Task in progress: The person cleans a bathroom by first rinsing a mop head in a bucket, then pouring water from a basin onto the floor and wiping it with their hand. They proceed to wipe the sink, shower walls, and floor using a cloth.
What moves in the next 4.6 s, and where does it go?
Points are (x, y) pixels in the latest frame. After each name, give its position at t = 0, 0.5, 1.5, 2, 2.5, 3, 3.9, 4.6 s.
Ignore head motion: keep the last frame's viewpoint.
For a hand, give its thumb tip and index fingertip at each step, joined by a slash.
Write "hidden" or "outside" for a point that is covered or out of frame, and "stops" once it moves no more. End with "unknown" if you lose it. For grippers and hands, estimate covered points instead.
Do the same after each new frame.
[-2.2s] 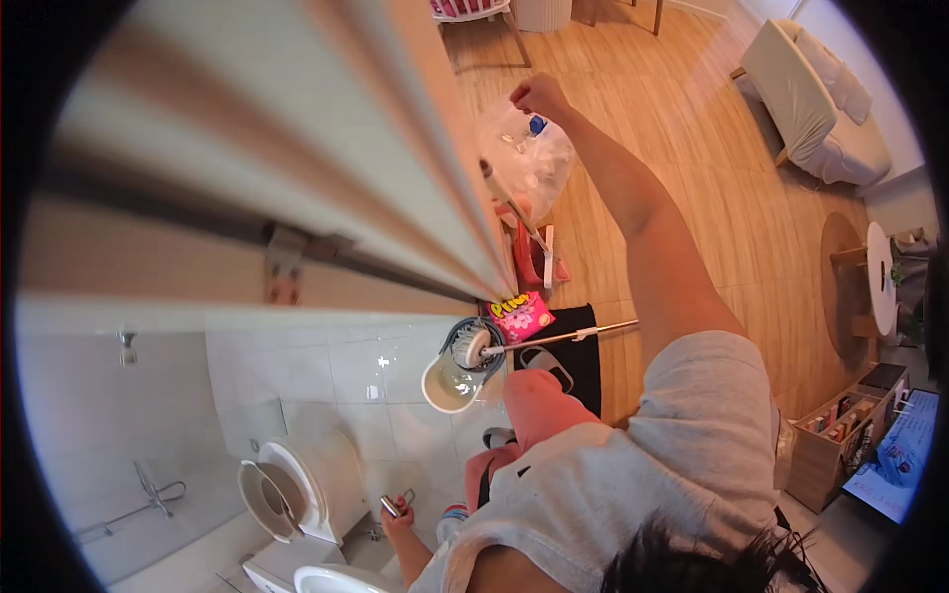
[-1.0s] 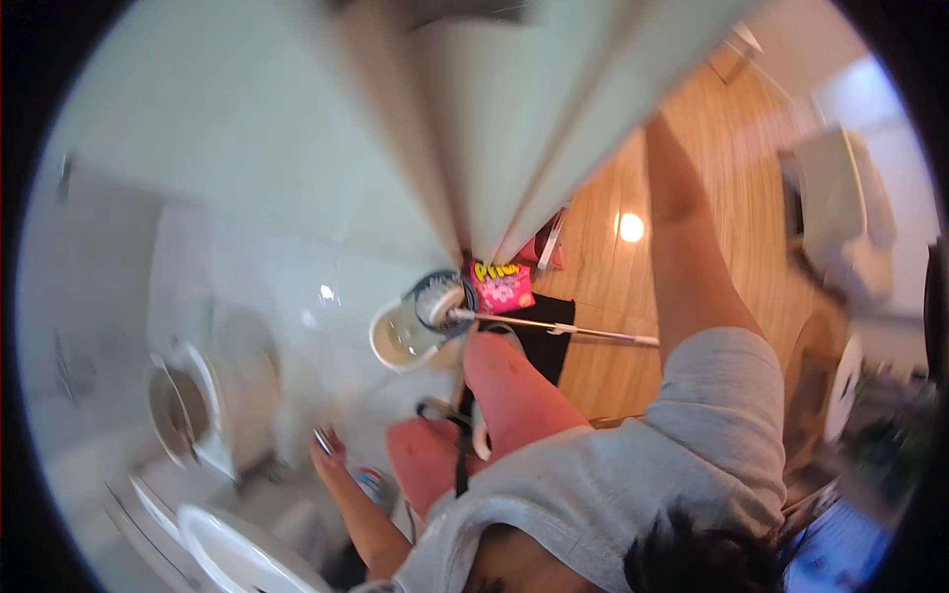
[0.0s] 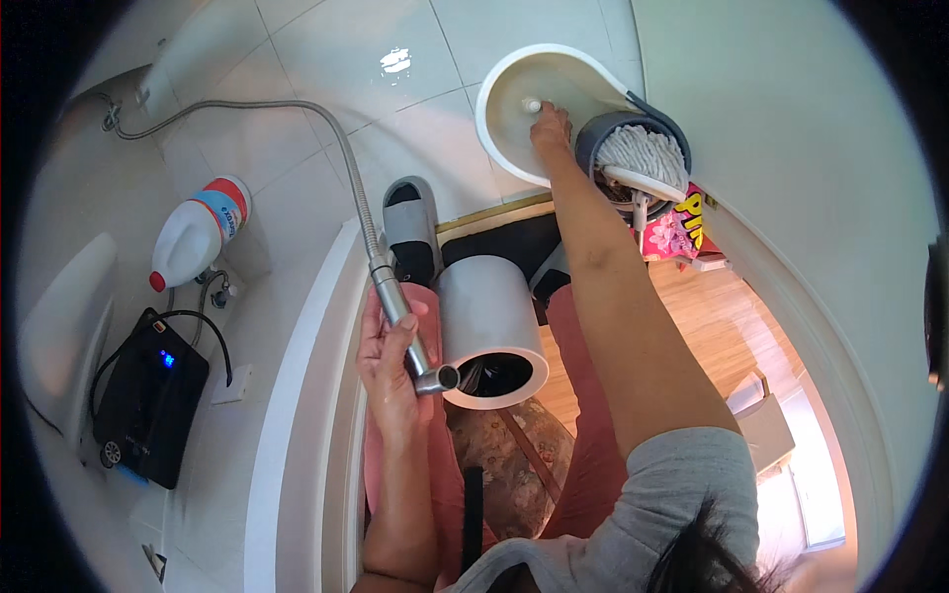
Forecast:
chrome bidet sprayer: (408, 338) (415, 329) (271, 300) (168, 364) (163, 393) (167, 401) (47, 279) hidden
left hand: (408, 315)/(383, 284) (412, 301)/(389, 272) (240, 189)/(265, 203) (126, 208)/(169, 229) (112, 285)/(155, 276) (119, 296)/(149, 285) (128, 136)/(135, 160) unknown
right hand: (538, 123)/(543, 107) (558, 171)/(552, 163) (782, 370)/(790, 357) (871, 340)/(869, 340) (883, 325)/(882, 321) (885, 308)/(885, 304) (731, 340)/(726, 336) unknown

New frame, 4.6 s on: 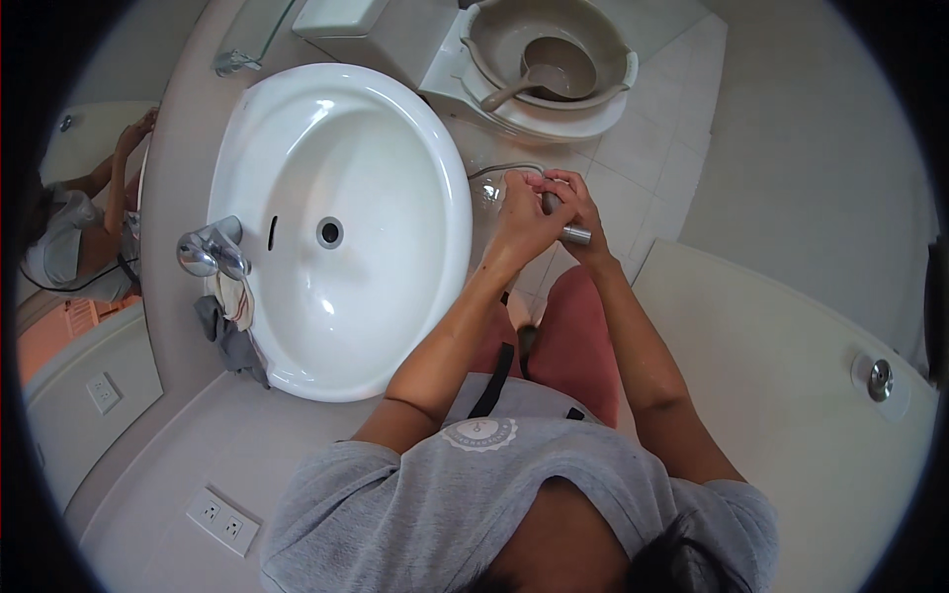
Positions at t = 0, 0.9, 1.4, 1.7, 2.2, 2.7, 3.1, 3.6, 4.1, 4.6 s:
chrome bidet sprayer: (564, 222) (332, 35) (309, 77) (297, 83) (306, 84) (306, 84) (306, 84) (306, 84) hidden hidden
taupe plastic basin: (546, 49) (546, 49) (546, 49) (546, 49) (546, 49) (593, 60) (697, 111) (730, 89) (708, 12) (685, 1)
taupe plastic water dipper: (556, 70) (556, 70) (556, 70) (556, 70) (556, 70) (603, 74) (706, 118) (735, 75) (746, 13) (721, 9)
left hand: (571, 207)/(533, 178) (455, 163)/(393, 136) (460, 160)/(393, 133) (459, 159)/(392, 129) (451, 154)/(397, 125) (501, 96)/(479, 53) (676, 75)/(678, 44) (715, 49)/(717, 28) (728, 49)/(727, 37) (719, 25)/(708, 11)
right hand: (537, 215)/(537, 183) (332, 68)/(319, 60) (315, 96)/(310, 92) (311, 105)/(302, 99) (527, 110)/(529, 73) (619, 120)/(610, 108) (711, 166)/(706, 151) (740, 104)/(736, 93) (729, 18)/(727, 17) (699, 5)/(696, 6)

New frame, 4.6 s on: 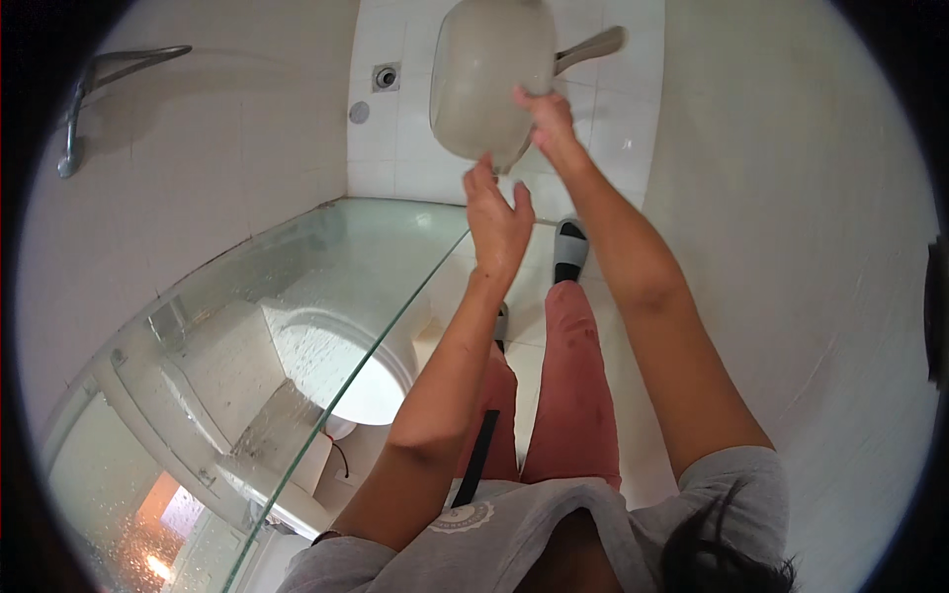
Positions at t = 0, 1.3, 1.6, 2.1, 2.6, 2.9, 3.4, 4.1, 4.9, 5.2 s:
taupe plastic basin: (492, 82) (328, 106) (333, 109) (294, 116) (284, 136) (284, 139) (298, 140) (287, 145) (296, 139) (311, 147)
taupe plastic water dipper: (572, 55) (334, 98) (346, 119) (302, 148) (289, 170) (282, 175) (293, 169) (295, 173) (312, 165) (314, 170)
round metal drain cover: (359, 111) (359, 111) (359, 111) (359, 111) (359, 111) (359, 111) (359, 111) (359, 111) (356, 101) (400, 111)
left hand: (521, 183)/(490, 155) (353, 140)/(338, 150) (349, 164)/(309, 179) (317, 180)/(279, 198) (323, 195)/(289, 218) (319, 197)/(287, 220) (319, 196)/(287, 216) (320, 201)/(290, 224) (325, 202)/(298, 223) (316, 201)/(288, 219)
right hand: (513, 85)/(515, 80) (529, 161)/(520, 162) (525, 181)/(513, 188) (439, 157)/(424, 159) (388, 147)/(375, 145) (517, 175)/(503, 185) (419, 106)/(404, 100) (406, 132)/(390, 130) (366, 117)/(353, 119) (368, 105)/(350, 101)

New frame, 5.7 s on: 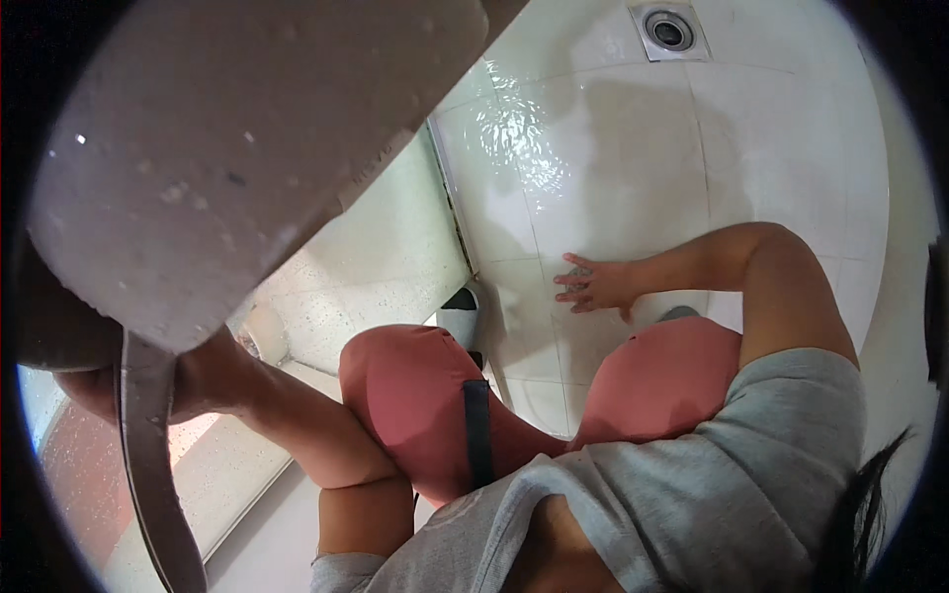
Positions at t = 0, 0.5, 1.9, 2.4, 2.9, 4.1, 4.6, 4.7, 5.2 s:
taupe plastic basin: (237, 119) (210, 79) (241, 75) (228, 90) (222, 86) outside (347, 11) (338, 15) (328, 30)
taupe plastic water dipper: (230, 148) (214, 178) (224, 126) (227, 124) (220, 154) (256, 81) (275, 113) (274, 109) (283, 116)
left hand: (152, 261)/(70, 316) (153, 339)/(91, 393) (163, 272)/(89, 312) (141, 277)/(73, 301) (146, 342)/(84, 366) (200, 182)/(125, 213) (200, 213)/(121, 244) (197, 222)/(118, 252) (198, 215)/(129, 244)
right hand: (597, 320)/(570, 317) (554, 73)/(549, 46) (597, 225)/(575, 214) (536, 246)/(505, 224) (560, 49)/(567, 21) (828, 348)/(833, 367) (827, 90)/(841, 80) (775, 28)/(780, 9) (759, 133)/(795, 122)

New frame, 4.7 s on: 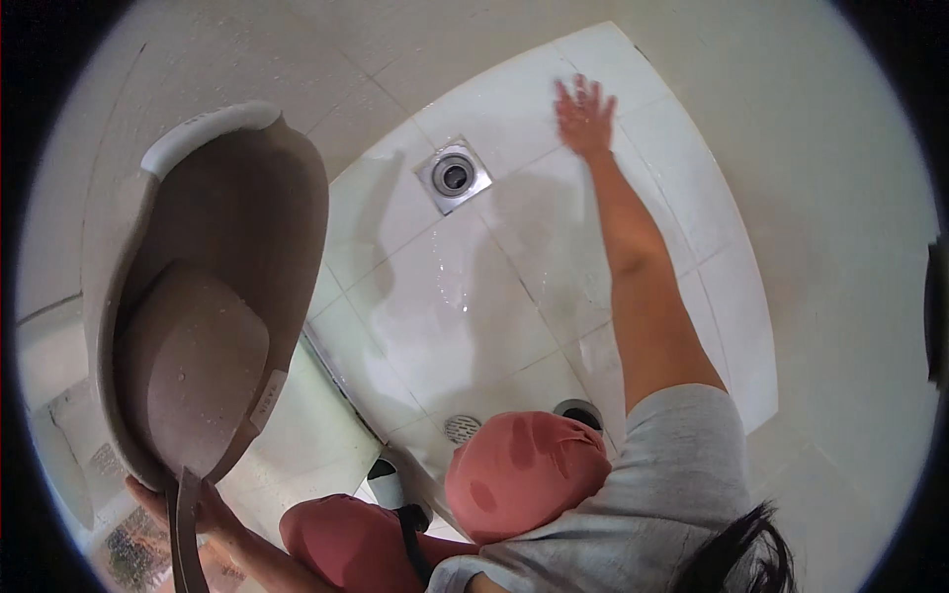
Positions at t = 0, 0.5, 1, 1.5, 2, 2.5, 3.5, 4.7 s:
taupe plastic basin: (212, 289) (210, 297) (204, 324) (197, 378) (180, 357) (171, 341) (314, 310) (329, 309)
taupe plastic water dipper: (196, 371) (203, 371) (188, 355) (166, 374) (185, 391) (182, 398) (236, 336) (266, 324)
round metal drain cover: (463, 428) (463, 428) (463, 428) (463, 428) (463, 428) (463, 428) (463, 428) (457, 153)
left hand: (173, 453)/(126, 471) (171, 446)/(130, 464) (158, 440)/(118, 454) (152, 451)/(120, 460) (164, 475)/(113, 506) (172, 499)/(124, 533) (219, 408)/(200, 391) (235, 384)/(217, 368)
right hand: (561, 107)/(562, 81) (571, 225)/(596, 195) (459, 219)/(464, 180) (470, 341)/(449, 336) (400, 376)/(382, 372) (342, 341)/(325, 321) (456, 330)/(434, 312) (477, 217)/(465, 185)

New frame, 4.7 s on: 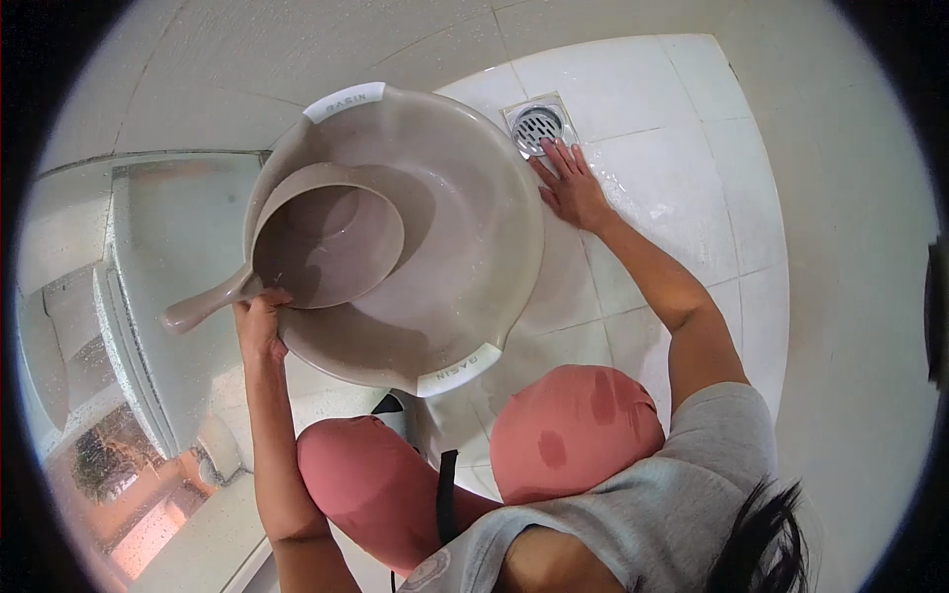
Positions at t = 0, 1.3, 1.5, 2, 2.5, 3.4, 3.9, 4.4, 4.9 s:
taupe plastic basin: (396, 237) (420, 241) (407, 252) (373, 213) stops
taupe plastic water dipper: (326, 240) (367, 232) (365, 217) (383, 195) stops
round metal drain cover: (537, 129) (520, 149) (516, 153) (516, 153) (516, 153) (516, 153) (516, 153) hidden hidden
left hand: (282, 291)/(261, 274) (334, 248)/(336, 231) (320, 220)/(290, 201) (321, 512)/(300, 485) (366, 588)/(354, 575) (328, 583)/(315, 569) unknown
right hand: (539, 189)/(534, 158) (556, 251)/(556, 246) (519, 308)/(524, 302) (470, 365)/(483, 354) (374, 252)/(383, 238) (351, 268)/(367, 262) outside unknown

